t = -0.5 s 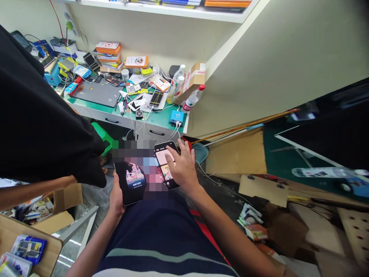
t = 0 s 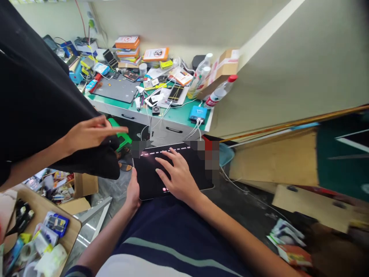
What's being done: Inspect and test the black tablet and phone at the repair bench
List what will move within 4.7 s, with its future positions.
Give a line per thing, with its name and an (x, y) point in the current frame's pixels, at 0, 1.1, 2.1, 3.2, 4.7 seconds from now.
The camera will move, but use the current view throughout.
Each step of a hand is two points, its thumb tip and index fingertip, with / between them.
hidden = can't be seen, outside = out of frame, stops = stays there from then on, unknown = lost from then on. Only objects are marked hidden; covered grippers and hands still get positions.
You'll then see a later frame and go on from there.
black tablet: (171, 171) (167, 172) (164, 168) (161, 170) (162, 172)
left hand: (134, 170)/(143, 170) (132, 166)/(143, 164) (132, 167)/(143, 166) (133, 149)/(138, 147) (133, 151)/(138, 148)
right hand: (157, 170)/(154, 160) (189, 196)/(182, 191) (197, 162)/(192, 159) (188, 163)/(183, 160) (191, 165)/(185, 162)

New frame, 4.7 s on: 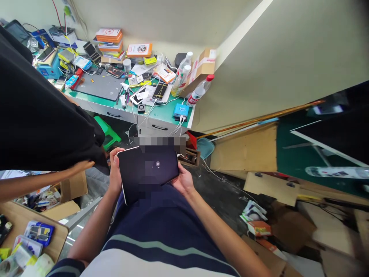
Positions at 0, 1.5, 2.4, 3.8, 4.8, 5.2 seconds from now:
black tablet: (148, 172) (141, 165) (138, 166) (137, 165) stops
left hand: (116, 155)/(122, 151) (116, 154)/(123, 145) (100, 153)/(117, 145) (101, 152)/(116, 144) stops
right hand: (176, 162)/(170, 160) (160, 169)/(157, 161) (173, 162)/(167, 160) stops

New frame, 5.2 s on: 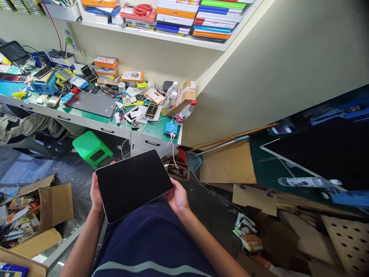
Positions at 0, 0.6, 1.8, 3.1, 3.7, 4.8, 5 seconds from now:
right hand: (169, 179)/(165, 178) (168, 179)/(164, 177) (167, 178)/(164, 176) (167, 178)/(164, 176) (167, 179)/(164, 176) (165, 166)/(163, 168) (163, 164)/(161, 166)

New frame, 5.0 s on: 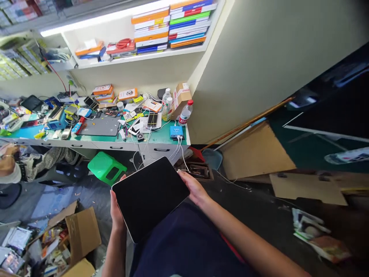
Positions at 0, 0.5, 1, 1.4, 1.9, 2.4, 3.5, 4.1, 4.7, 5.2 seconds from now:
black tablet: (149, 196) (153, 193) (148, 193) (159, 198) (158, 197) (158, 196) (156, 195) (156, 200) (156, 199) (154, 204)
left hand: (111, 188)/(122, 177) (115, 184)/(120, 173) (117, 184)/(121, 172) (118, 194)/(125, 182) (122, 188)/(123, 180) (121, 188)/(124, 179) (120, 186)/(123, 173) (120, 189)/(132, 184) (121, 189)/(133, 183) (119, 195)/(127, 187)
right hand: (176, 171)/(176, 173) (180, 168)/(179, 170) (182, 168)/(181, 171) (182, 177)/(180, 177) (187, 173)/(184, 175) (187, 174)/(184, 177) (186, 176)/(182, 177) (185, 182)/(182, 181) (187, 181)/(183, 180) (185, 184)/(182, 182)

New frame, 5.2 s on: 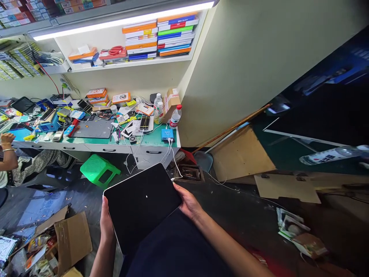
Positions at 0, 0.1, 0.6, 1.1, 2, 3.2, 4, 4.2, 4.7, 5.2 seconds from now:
black tablet: (142, 205) (141, 205) (145, 199) (154, 192) (110, 178) (112, 180) (125, 182) stops
left hand: (108, 197)/(116, 189) (107, 199)/(115, 191) (107, 197)/(118, 188) (114, 190)/(125, 181) (74, 170)/(89, 162) (80, 173)/(91, 166) (92, 175)/(103, 168) (94, 173)/(105, 166) stops
right hand: (172, 185)/(169, 184) (172, 185)/(169, 184) (173, 177)/(170, 176) (177, 164)/(177, 167) (145, 161)/(142, 163) (142, 160)/(142, 166) (156, 160)/(156, 166) (156, 159)/(157, 164) (159, 161)/(157, 162) (158, 161)/(155, 162)

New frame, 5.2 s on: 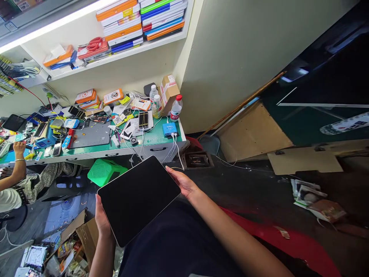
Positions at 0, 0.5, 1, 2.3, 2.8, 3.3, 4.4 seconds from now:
black tablet: (137, 199) (139, 189) (148, 190) hidden hidden (143, 218) (151, 195)
white charging cable: (179, 155) (183, 156) (189, 160) (189, 162) (185, 162) (183, 158) (190, 160)
left hand: (101, 196)/(111, 186) (102, 188)/(115, 183) (118, 189)/(120, 191) unknown
right hand: (166, 168)/(162, 171) (167, 167)/(164, 172) (169, 173)/(167, 178) (180, 173)/(179, 176) (173, 175)/(173, 179) (170, 173)/(170, 178) (178, 177)/(180, 181)

